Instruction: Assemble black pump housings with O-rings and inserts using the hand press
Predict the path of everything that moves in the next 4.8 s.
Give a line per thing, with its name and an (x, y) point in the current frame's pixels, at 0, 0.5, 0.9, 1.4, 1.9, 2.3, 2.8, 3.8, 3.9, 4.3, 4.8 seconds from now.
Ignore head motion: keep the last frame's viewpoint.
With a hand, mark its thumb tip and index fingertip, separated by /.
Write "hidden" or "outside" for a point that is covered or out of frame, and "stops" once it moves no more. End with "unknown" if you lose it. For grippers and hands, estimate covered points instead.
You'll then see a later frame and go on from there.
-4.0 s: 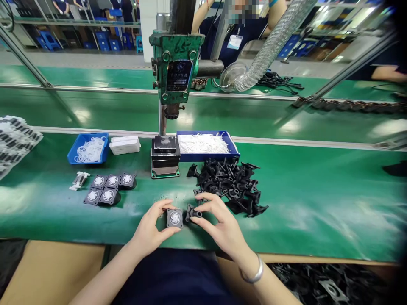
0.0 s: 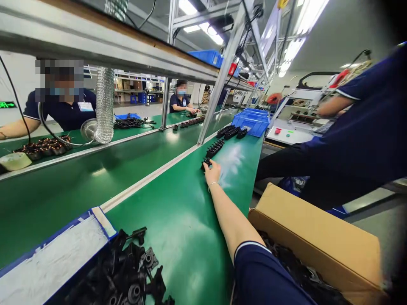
black pump housing with white insert: (207, 165) (209, 156) (208, 161) stops
black pump cover with nozzle: (207, 161) (208, 152) (207, 156) stops
right hand: (205, 162)/(209, 160) (208, 154)/(211, 153) (178, 191)/(179, 191) (136, 250)/(143, 243) outside unknown

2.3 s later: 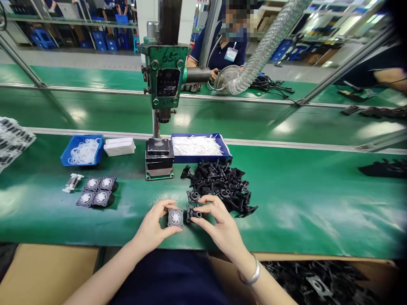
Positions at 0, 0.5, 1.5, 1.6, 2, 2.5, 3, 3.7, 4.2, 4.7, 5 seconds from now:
black pump housing with white insert: (175, 218) (172, 214) (152, 139) (152, 137) (156, 130) (166, 132) (263, 183) outside outside hidden hidden
black pump housing with white insert: (102, 198) (102, 198) (102, 198) (102, 198) (102, 198) (102, 198) (102, 198) (102, 198) (102, 198) (102, 200) (118, 210)
black pump cover with nozzle: (194, 214) (176, 211) (151, 130) (152, 128) (157, 120) (169, 124) (272, 178) outside outside hidden hidden
black pump cover with nozzle: hidden hidden hidden hidden hidden hidden hidden hidden (239, 174) (234, 174) (179, 213)
left hand: (181, 227)/(175, 204) (180, 226)/(175, 203) (161, 146)/(154, 134) (162, 144)/(155, 132) (165, 140)/(160, 131) (165, 139)/(157, 130) (193, 171)/(193, 155) unknown
right hand: (193, 216)/(195, 213) (175, 220)/(176, 215) unknown

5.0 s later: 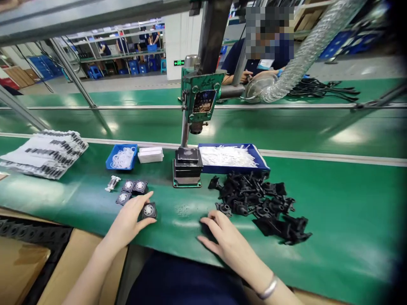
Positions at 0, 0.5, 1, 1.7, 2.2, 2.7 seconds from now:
black pump housing with white insert: (149, 211) (193, 228) (190, 226) (189, 199) (186, 142) (187, 142)
black pump cover with nozzle: (207, 224) (215, 218) (195, 228) (189, 195) (187, 139) (187, 139)
left hand: (151, 215)/(152, 194) (198, 241)/(190, 207) (196, 237)/(190, 210) (194, 205)/(191, 188) (196, 147)/(188, 138) (194, 146)/(187, 137)
right hand: (204, 230)/(201, 221) (211, 223)/(214, 220) (190, 233)/(192, 225) (213, 189)/(210, 173) unknown

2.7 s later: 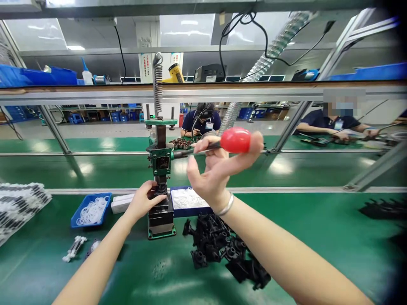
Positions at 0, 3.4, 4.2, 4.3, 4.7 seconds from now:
black pump cover with nozzle: hidden (251, 218) (191, 279) (187, 278) (176, 282)
press lever with red knob: (235, 141) (182, 86) stops
left hand: (165, 194)/(160, 186) (131, 255)/(141, 233) (173, 299)/(167, 265) (174, 304)/(167, 267) outside/(167, 267)
right hand: (196, 149)/(252, 114) (245, 215)/(244, 213) (194, 288)/(191, 272) (188, 282)/(188, 276) (178, 286)/(174, 279)

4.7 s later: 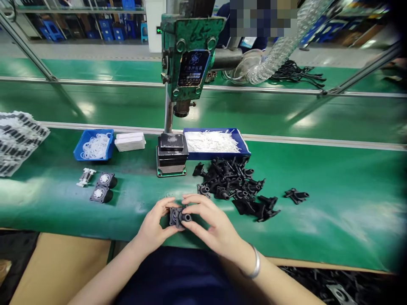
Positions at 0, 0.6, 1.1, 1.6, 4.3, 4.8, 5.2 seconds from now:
black pump housing with white insert: (176, 217) (174, 219) (168, 161) (170, 132) outside hidden hidden
black pump cover with nozzle: (186, 217) (178, 218) (170, 157) (171, 127) outside hidden hidden
black pump cover with nozzle: (296, 196) (296, 196) (296, 196) (296, 196) (296, 196) (298, 194) (250, 202)
left hand: (182, 227)/(175, 201) (180, 226)/(176, 201) (175, 172)/(170, 156) (180, 135)/(173, 124) unknown
right hand: (187, 220)/(184, 214) (177, 222)/(177, 216) (233, 115)/(241, 79) unknown

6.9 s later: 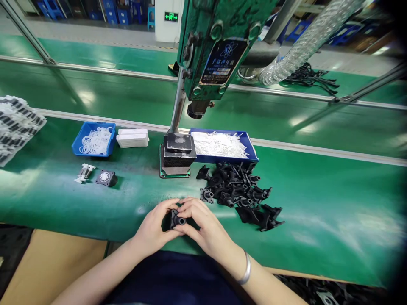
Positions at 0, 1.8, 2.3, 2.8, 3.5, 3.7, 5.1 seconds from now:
black pump housing with white insert: (174, 220) (199, 146) (250, 202) (382, 201) outside stops
black pump housing with white insert: (106, 178) (106, 178) (106, 178) (107, 178) (185, 219) (186, 220) (183, 181)
black pump cover with nozzle: (181, 220) (191, 137) (248, 183) (384, 194) outside stops
black pump cover with nozzle: hidden hidden hidden hidden (212, 225) (209, 224) (184, 177)
left hand: (182, 229)/(179, 203) (198, 150)/(188, 136) (227, 200)/(225, 169) (111, 183)/(112, 166) (189, 228)/(187, 201) (188, 228)/(187, 201) (188, 192)/(185, 174)

